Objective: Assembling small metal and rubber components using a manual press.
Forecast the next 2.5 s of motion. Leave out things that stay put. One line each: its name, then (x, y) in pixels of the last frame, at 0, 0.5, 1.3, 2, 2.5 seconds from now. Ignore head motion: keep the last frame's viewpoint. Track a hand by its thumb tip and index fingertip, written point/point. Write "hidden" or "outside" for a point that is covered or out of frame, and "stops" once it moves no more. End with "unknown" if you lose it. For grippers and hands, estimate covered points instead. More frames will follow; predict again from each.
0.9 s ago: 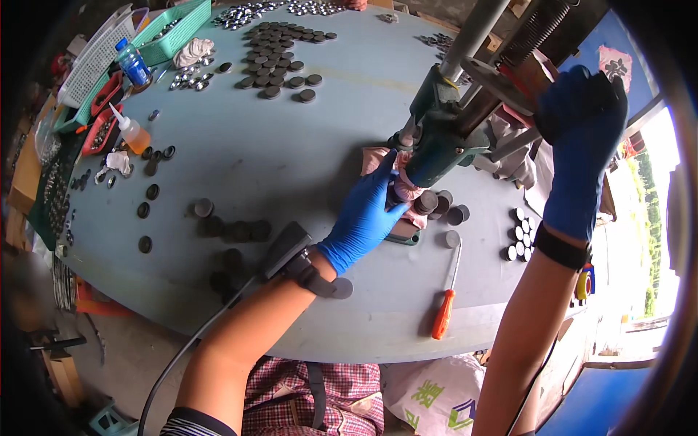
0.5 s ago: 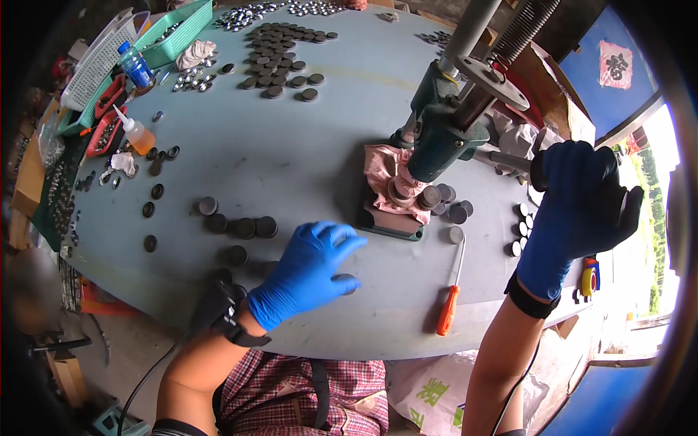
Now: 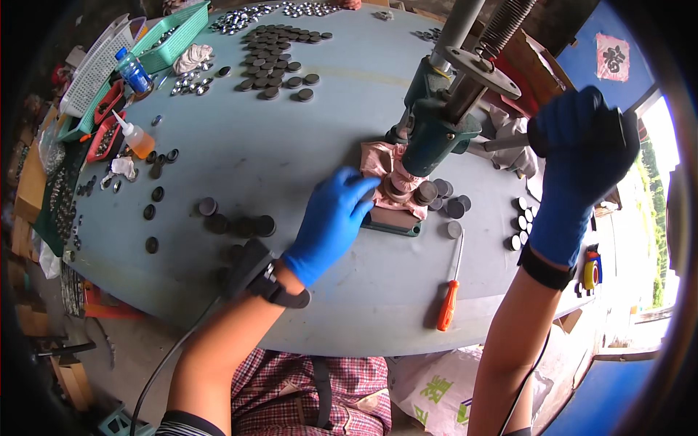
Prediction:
press lever with black handle: (549, 136) (550, 90) (546, 161) (549, 98) (551, 113)
dark round cap: (397, 189) (424, 193) stops
dark round cap: (365, 192) (398, 184) (398, 190) (398, 190) (425, 190)
dark round cap: hidden hidden (313, 247) (377, 174) (389, 182)
left hand: (370, 203)/(375, 179) (411, 189)/(405, 150) (299, 264)/(306, 220) (385, 181)/(387, 155) (404, 192)/(401, 152)
right hand: (620, 106)/(591, 132) (576, 37)/(566, 55) (639, 177)/(590, 176) (579, 43)/(577, 76) (594, 63)/(583, 90)

